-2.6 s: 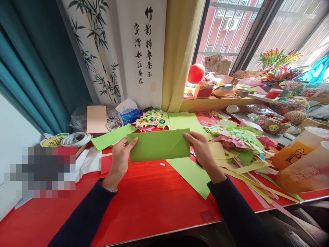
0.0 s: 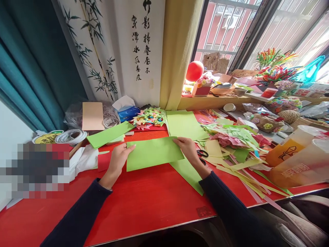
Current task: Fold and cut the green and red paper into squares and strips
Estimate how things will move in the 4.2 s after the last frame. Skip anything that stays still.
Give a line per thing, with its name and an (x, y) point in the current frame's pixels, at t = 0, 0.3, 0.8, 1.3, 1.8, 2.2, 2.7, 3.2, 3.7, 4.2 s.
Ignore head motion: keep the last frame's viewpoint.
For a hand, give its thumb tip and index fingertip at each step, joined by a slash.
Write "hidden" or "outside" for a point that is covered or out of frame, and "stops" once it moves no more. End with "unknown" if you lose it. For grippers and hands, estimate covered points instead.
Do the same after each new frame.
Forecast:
folded green paper rectangle: (153, 153) (153, 159) stops
right hand: (174, 140)/(181, 147) (168, 147)/(169, 152) (169, 147)/(168, 151) (169, 146)/(168, 150) (169, 146)/(168, 150) (169, 146)/(168, 150) (176, 150)/(174, 145) (179, 169)/(174, 164) stops

